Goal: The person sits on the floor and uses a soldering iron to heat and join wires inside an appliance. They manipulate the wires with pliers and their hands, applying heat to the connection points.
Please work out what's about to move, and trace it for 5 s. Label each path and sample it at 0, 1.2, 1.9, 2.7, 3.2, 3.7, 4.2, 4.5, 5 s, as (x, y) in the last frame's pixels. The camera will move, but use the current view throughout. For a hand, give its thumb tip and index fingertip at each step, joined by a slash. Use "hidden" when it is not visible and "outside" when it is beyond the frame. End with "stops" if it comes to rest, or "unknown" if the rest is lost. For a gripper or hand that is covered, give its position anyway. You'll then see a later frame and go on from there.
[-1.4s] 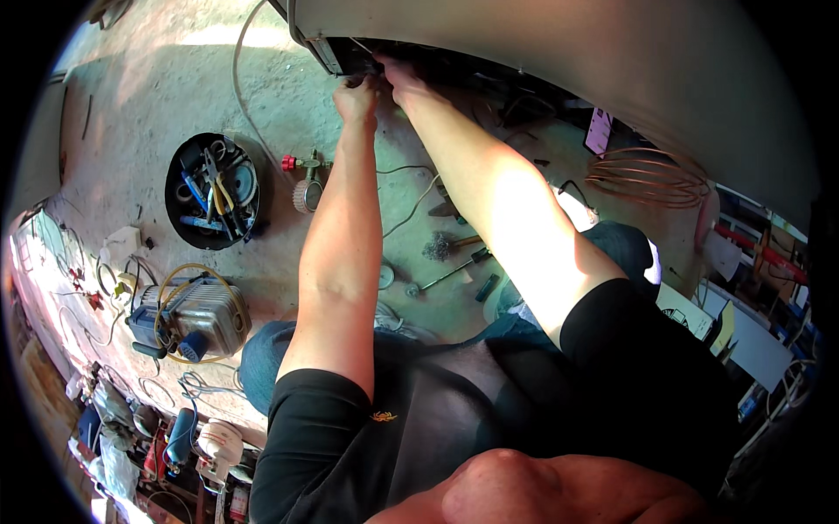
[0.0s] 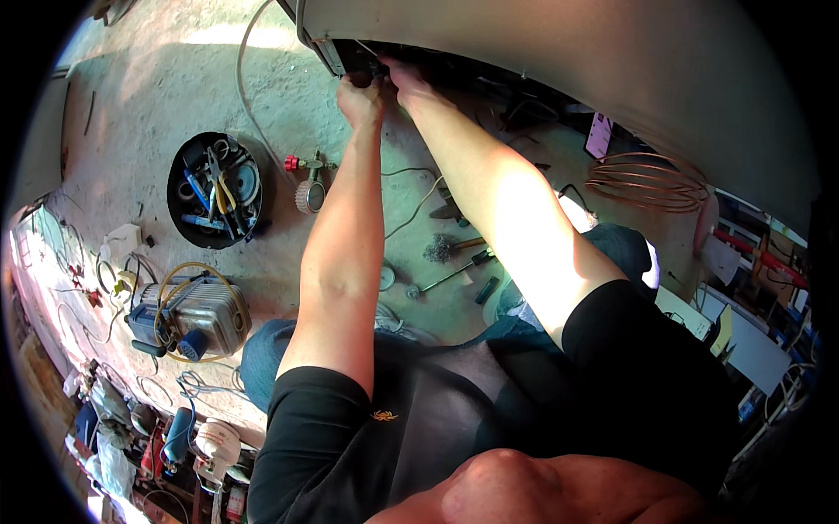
left hand: (373, 75)/(366, 72) (376, 72)/(367, 74) (370, 73)/(360, 75) (353, 67)/(356, 70) (364, 62)/(367, 57) (371, 59)/(373, 54) (362, 62)/(364, 56) (361, 64)/(360, 60) (362, 69)/(360, 66)
right hand: (379, 50)/(379, 57) (375, 48)/(377, 53) (376, 57)/(381, 48) (362, 73)/(378, 66) (374, 53)/(383, 65) (390, 60)/(389, 61) (375, 63)/(385, 57) (371, 66)/(379, 65) (381, 64)/(379, 66)

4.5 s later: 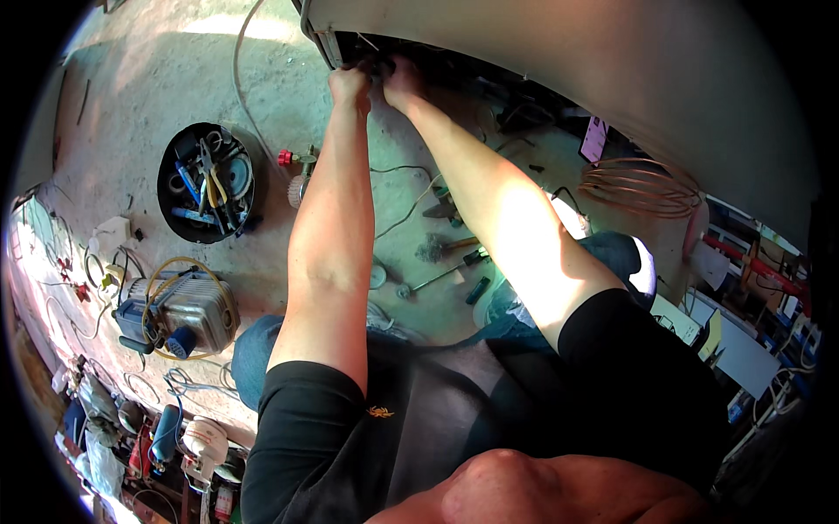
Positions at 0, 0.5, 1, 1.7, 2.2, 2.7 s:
left hand: (370, 59)/(370, 54) (371, 63)/(369, 60) (374, 69)/(365, 70) (387, 70)/(376, 63) (368, 70)/(376, 57) (364, 60)/(376, 51)

